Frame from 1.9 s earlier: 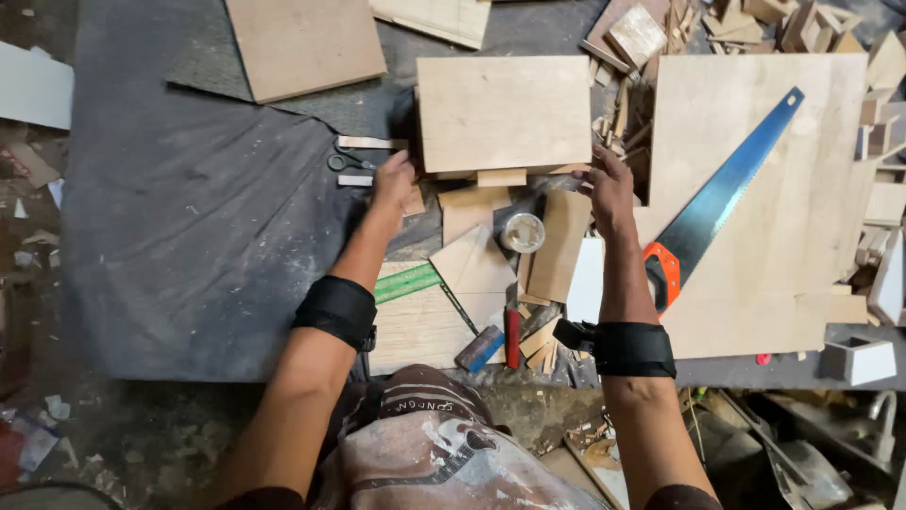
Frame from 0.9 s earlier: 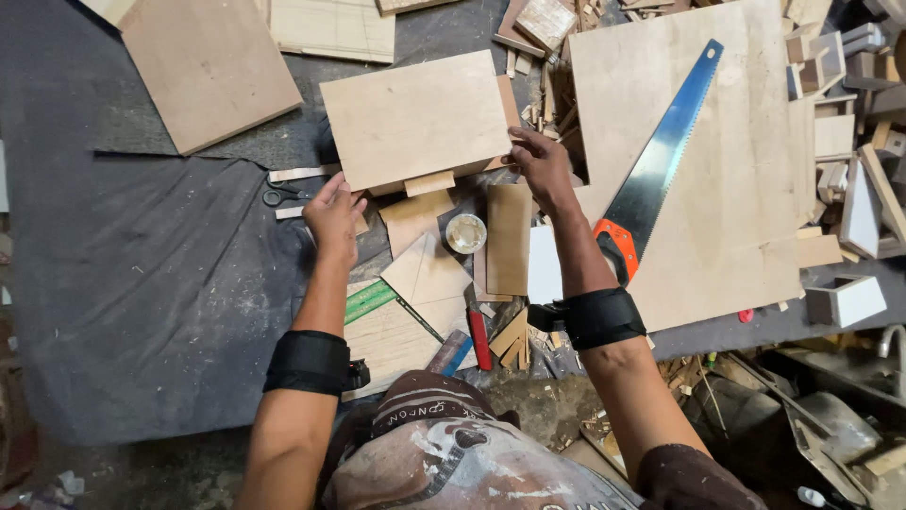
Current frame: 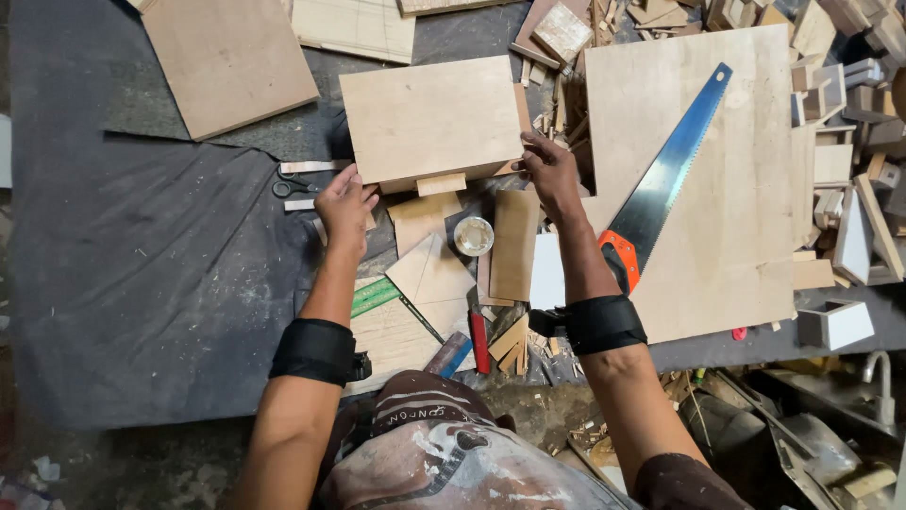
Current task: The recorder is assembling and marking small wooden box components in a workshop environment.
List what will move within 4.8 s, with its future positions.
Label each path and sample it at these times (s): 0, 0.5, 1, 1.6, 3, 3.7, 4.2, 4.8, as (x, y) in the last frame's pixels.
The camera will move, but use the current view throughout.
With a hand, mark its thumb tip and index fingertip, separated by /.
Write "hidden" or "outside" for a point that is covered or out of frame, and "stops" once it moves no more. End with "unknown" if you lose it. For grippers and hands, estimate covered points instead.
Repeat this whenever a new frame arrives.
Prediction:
left hand: (358, 176)/(361, 167) (371, 161)/(355, 139) (423, 121)/(415, 65) (391, 113)/(367, 74) (389, 111)/(366, 77) stops
right hand: (526, 153)/(522, 135) (523, 149)/(535, 119) (510, 173)/(517, 133) stops

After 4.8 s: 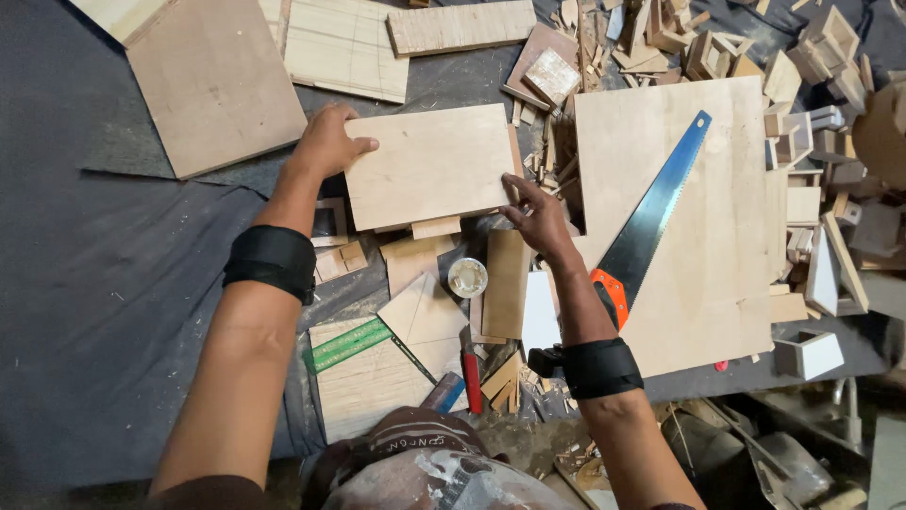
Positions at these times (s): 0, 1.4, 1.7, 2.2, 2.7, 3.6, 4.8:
rectangular light plywood panel: (430, 167) (430, 153) (431, 152) (431, 154) (457, 158) stops
left hand: (374, 146)/(354, 120) (413, 220)/(414, 161) (414, 220)/(414, 160) (417, 219)/(409, 167) (335, 289)/(324, 272) (345, 415)/(340, 390) (406, 384)/(412, 379)
right hand: (500, 211)/(506, 174) (468, 194)/(474, 166) (469, 192)/(473, 162) (467, 191)/(476, 152) (499, 277)/(509, 279) (468, 420)/(467, 413) (430, 411)/(431, 358)

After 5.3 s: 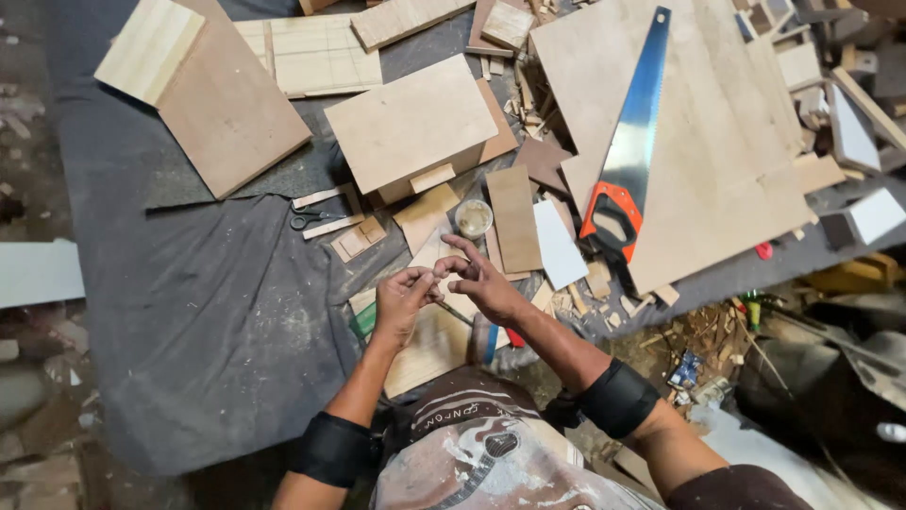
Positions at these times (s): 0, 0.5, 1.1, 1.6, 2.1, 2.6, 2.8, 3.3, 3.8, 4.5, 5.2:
rectangular light plywood panel: (412, 123) (412, 123) (412, 123) (412, 123) (412, 123) (412, 123) (412, 123) (412, 123) (412, 123) (412, 123) (427, 97)
hand saw with orange handle: (631, 142) (631, 142) (631, 142) (631, 142) (631, 142) (631, 142) (631, 142) (631, 142) (696, 143) (733, 128) (733, 128)
left hand: (429, 275)/(435, 274) (418, 249)/(420, 251) (405, 246)/(410, 253) (336, 276)/(343, 287) (294, 242)/(294, 241) (264, 210)/(258, 209) (287, 239)/(288, 239) (456, 298)/(448, 274) (587, 271)/(582, 259) (405, 227)/(399, 228) (374, 157)/(364, 145)
right hand: (453, 291)/(442, 238) (435, 275)/(423, 218) (432, 277)/(420, 226) (506, 248)/(500, 237) (530, 179)/(530, 165) (542, 147)/(544, 140) (592, 188)/(587, 192) (680, 263)/(702, 241) (691, 262)/(700, 240) (650, 177)/(646, 165) (520, 94)/(514, 85)

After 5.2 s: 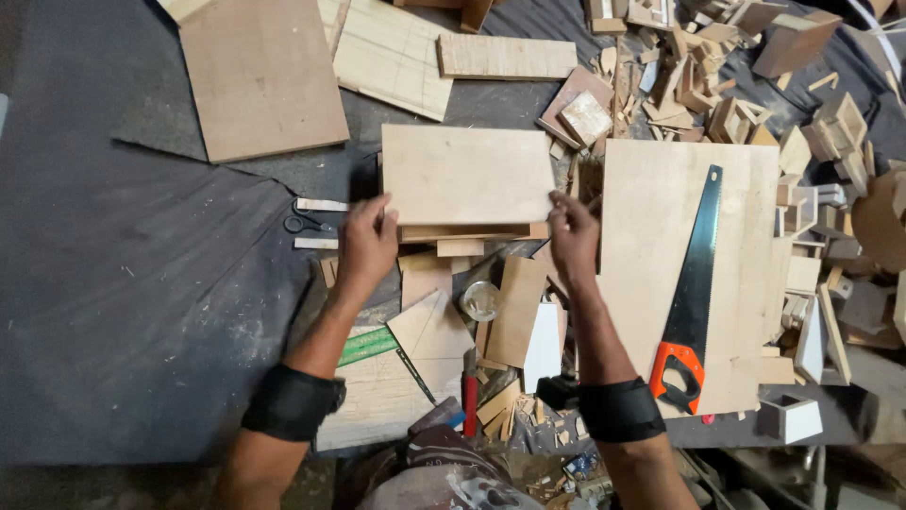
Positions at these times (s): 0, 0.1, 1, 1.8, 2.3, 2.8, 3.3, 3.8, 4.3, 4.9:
rectangular light plywood panel: (469, 176) (474, 154) (476, 136) (483, 147) stops
left hand: (392, 215)/(386, 198) (402, 186)/(391, 165) (407, 120)/(406, 120) (402, 140)/(407, 148) (393, 145)/(391, 170) (395, 143)/(395, 167) (401, 154)/(407, 138) (396, 151)/(406, 147) (415, 163)/(415, 152) (415, 161)/(415, 157)
right hand: (556, 208)/(553, 195) (571, 180)/(568, 165) (564, 125)/(561, 119) (565, 143)/(560, 134) (562, 148)/(554, 135) (565, 152)/(554, 138) (560, 142)/(554, 126) (561, 144)/(555, 139) stops

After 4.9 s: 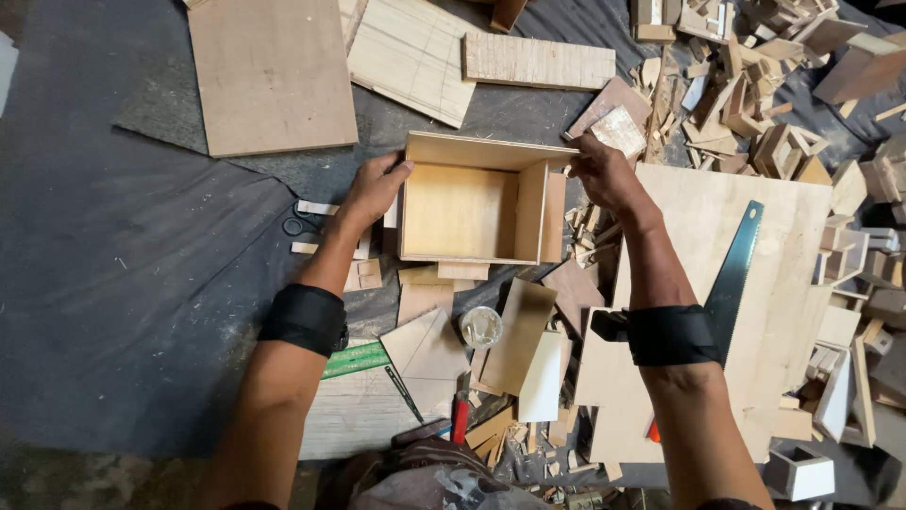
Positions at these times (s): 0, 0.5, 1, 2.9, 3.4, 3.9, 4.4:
rectangular light plywood panel: (490, 152) (487, 154) (490, 154) (504, 179) (520, 157) (535, 135) (537, 148)
thin dark pen: (403, 394) (403, 394) (403, 394) (403, 394) (403, 394) (403, 394) (437, 372)
left hand: (410, 163)/(412, 156) (409, 163)/(413, 157) (412, 165)/(419, 154) (457, 173)/(471, 167) unknown
right hand: (577, 166)/(568, 156) (578, 171)/(564, 155) (582, 172)/(566, 159) (629, 258)/(630, 243) (482, 423)/(476, 411) (421, 397)/(425, 389) (440, 398)/(443, 372)

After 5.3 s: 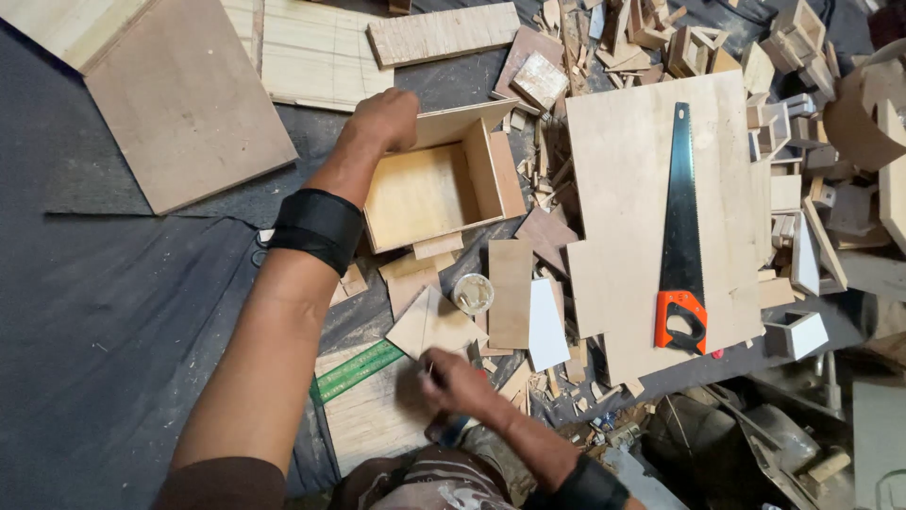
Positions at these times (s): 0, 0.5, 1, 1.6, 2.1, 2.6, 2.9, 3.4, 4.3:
thin dark pen: (433, 374) (485, 185) (470, 175) (458, 167) (465, 158) (469, 153) (471, 151) (426, 164) (380, 180)
right hand: (424, 378)/(421, 363) (487, 175)/(490, 173) (457, 156)/(449, 153) (459, 172)/(446, 170) (456, 173)/(456, 167) (462, 173)/(460, 163) (463, 169)/(462, 160) (435, 186)/(427, 183) (391, 186)/(385, 180)

